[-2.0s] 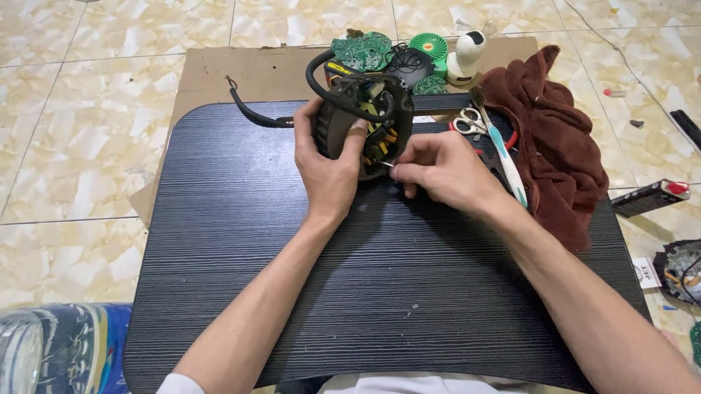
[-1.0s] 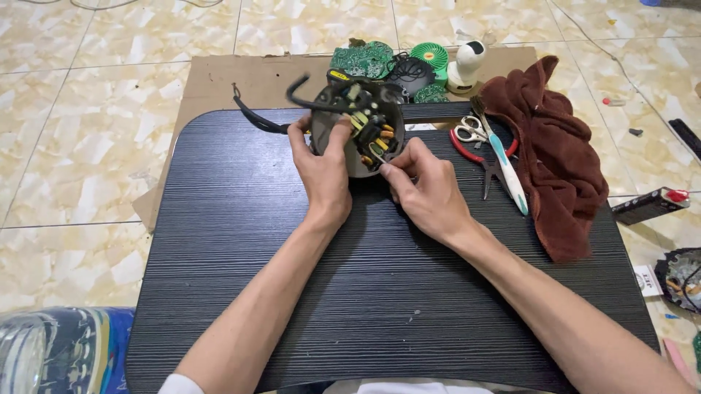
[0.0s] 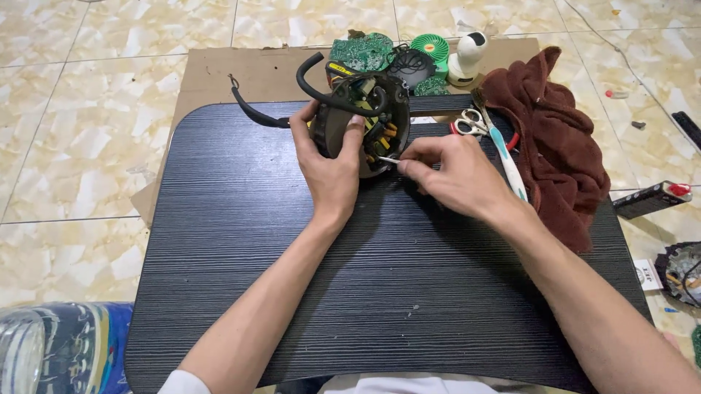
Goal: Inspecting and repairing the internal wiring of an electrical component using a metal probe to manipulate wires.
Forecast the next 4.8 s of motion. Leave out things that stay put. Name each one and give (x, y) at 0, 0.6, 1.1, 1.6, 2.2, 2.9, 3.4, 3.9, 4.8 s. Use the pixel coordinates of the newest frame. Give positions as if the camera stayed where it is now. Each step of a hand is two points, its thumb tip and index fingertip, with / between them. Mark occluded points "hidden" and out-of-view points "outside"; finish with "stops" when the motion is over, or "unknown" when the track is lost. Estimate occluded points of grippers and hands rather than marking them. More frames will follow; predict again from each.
left hand: (356, 116)/(320, 99) (360, 117)/(321, 104) (348, 117)/(314, 108) (349, 116)/(316, 108) (347, 117)/(314, 112) (367, 121)/(327, 101) (354, 118)/(321, 108) (358, 117)/(320, 106) (353, 120)/(320, 115)
right hand: (411, 168)/(402, 172) (398, 163)/(398, 173) (392, 161)/(396, 177) (390, 165)/(400, 173) (392, 166)/(392, 175) (407, 165)/(402, 168) (401, 163)/(400, 174) (396, 163)/(403, 174) (391, 161)/(393, 170)

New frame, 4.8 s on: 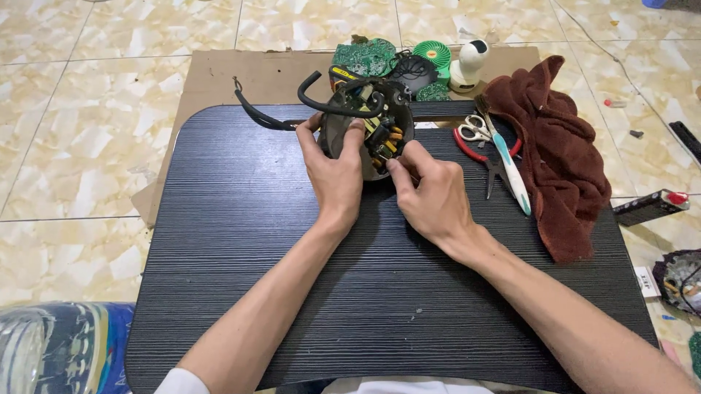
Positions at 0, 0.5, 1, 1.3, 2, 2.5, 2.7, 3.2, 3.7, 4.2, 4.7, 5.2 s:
metal tweezers probe: (389, 161) (388, 158) (388, 159) (389, 158) (392, 160) (392, 161) (398, 152) (396, 153) (398, 154) (392, 155) (394, 157) (402, 149)
right hand: (394, 162)/(396, 172) (396, 160)/(403, 178) (398, 162)/(405, 182) (398, 160)/(405, 180) (399, 161)/(412, 172) (402, 160)/(416, 172) (409, 153)/(416, 164) (405, 157)/(415, 151) (400, 157)/(412, 154) (398, 155)/(406, 155) (402, 158)/(410, 161) (408, 154)/(417, 157)

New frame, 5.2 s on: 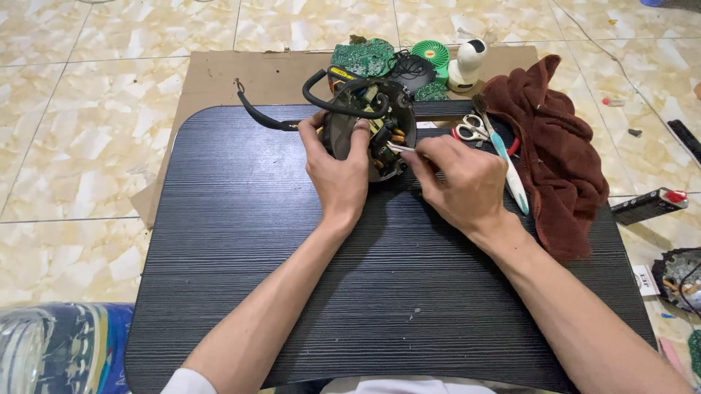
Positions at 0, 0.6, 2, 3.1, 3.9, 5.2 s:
metal tweezers probe: (403, 149) (397, 158) (391, 157) (396, 156) (389, 154) (398, 154)
right hand: (409, 153)/(418, 156) (397, 160)/(413, 165) (397, 159)/(407, 163) (404, 161)/(411, 167) (398, 158)/(404, 162) (408, 159)/(407, 153)

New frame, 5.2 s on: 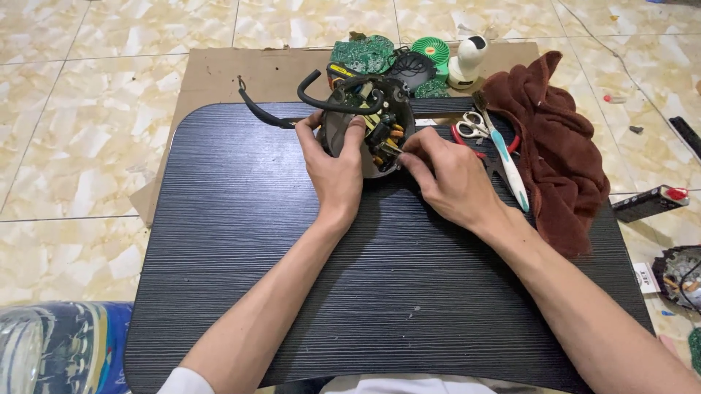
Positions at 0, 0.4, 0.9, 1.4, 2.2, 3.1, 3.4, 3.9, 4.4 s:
round black electrical housing with circuit board and cables: (366, 126) (368, 128) (377, 128) (382, 130) (383, 129) (386, 133) (381, 128) stops
left hand: (358, 118)/(325, 113) (364, 118)/(329, 110) (366, 122)/(341, 82) (355, 122)/(364, 95) (371, 115)/(363, 79) (369, 114)/(369, 106) (355, 111)/(359, 106) stops
right hand: (406, 157)/(405, 151) (404, 156)/(404, 149) (401, 154)/(410, 157) (405, 161)/(411, 163) (400, 159)/(397, 167) (402, 165)/(411, 169) stops

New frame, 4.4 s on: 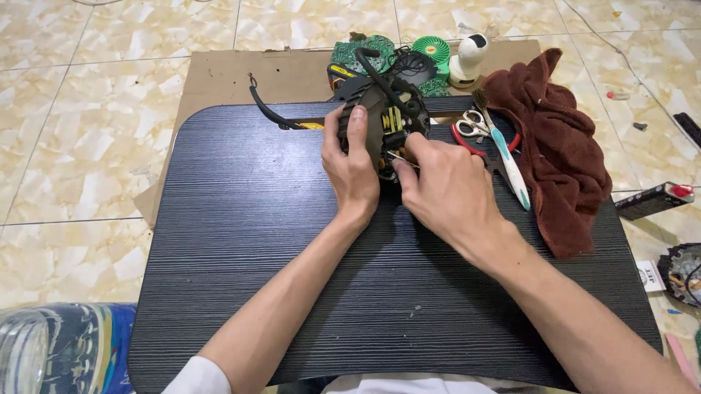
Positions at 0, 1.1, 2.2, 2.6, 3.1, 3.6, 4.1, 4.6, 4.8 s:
metal tweezers probe: (402, 159) (391, 158) (390, 155) (390, 155) (389, 155) (389, 151) (389, 149) (393, 151) (398, 155)
left hand: (358, 110)/(358, 102) (353, 111)/(353, 103) (351, 103)/(357, 94) (350, 98)/(363, 92) (352, 100)/(367, 95) (351, 101)/(365, 95) (353, 100)/(367, 96) (347, 99)/(358, 91) (338, 96)/(348, 88)
right hand: (403, 162)/(412, 164) (399, 167)/(401, 164) (401, 162)/(398, 152) (398, 156)/(395, 148) (395, 155)/(402, 152) (396, 148)/(404, 148) (389, 146)/(402, 145) (397, 154)/(404, 146) (399, 158)/(399, 143)

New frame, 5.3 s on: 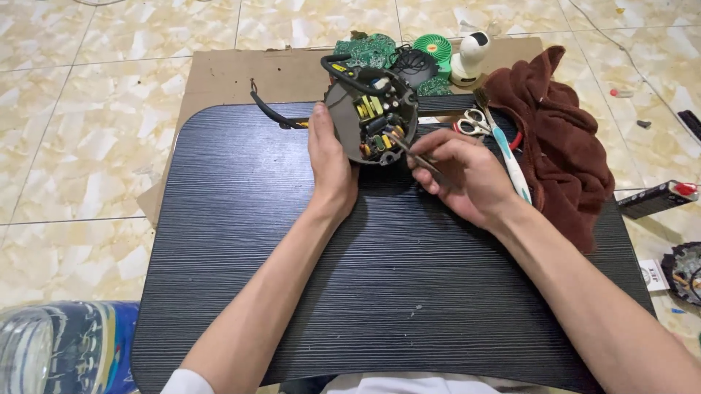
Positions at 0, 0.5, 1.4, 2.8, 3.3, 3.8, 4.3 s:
metal tweezers probe: (416, 158) (407, 151) (405, 166) (426, 157) (417, 160) (391, 177) (391, 178)
left hand: (323, 105)/(333, 95) (312, 100)/(316, 95) (318, 115)/(341, 112) (324, 110)/(336, 107) stops
right hand: (425, 159)/(417, 123) (431, 139)/(405, 140) (390, 161)/(376, 158) (404, 147)/(410, 147) (389, 152)/(392, 154) (384, 167)/(385, 172) (384, 167)/(386, 171)

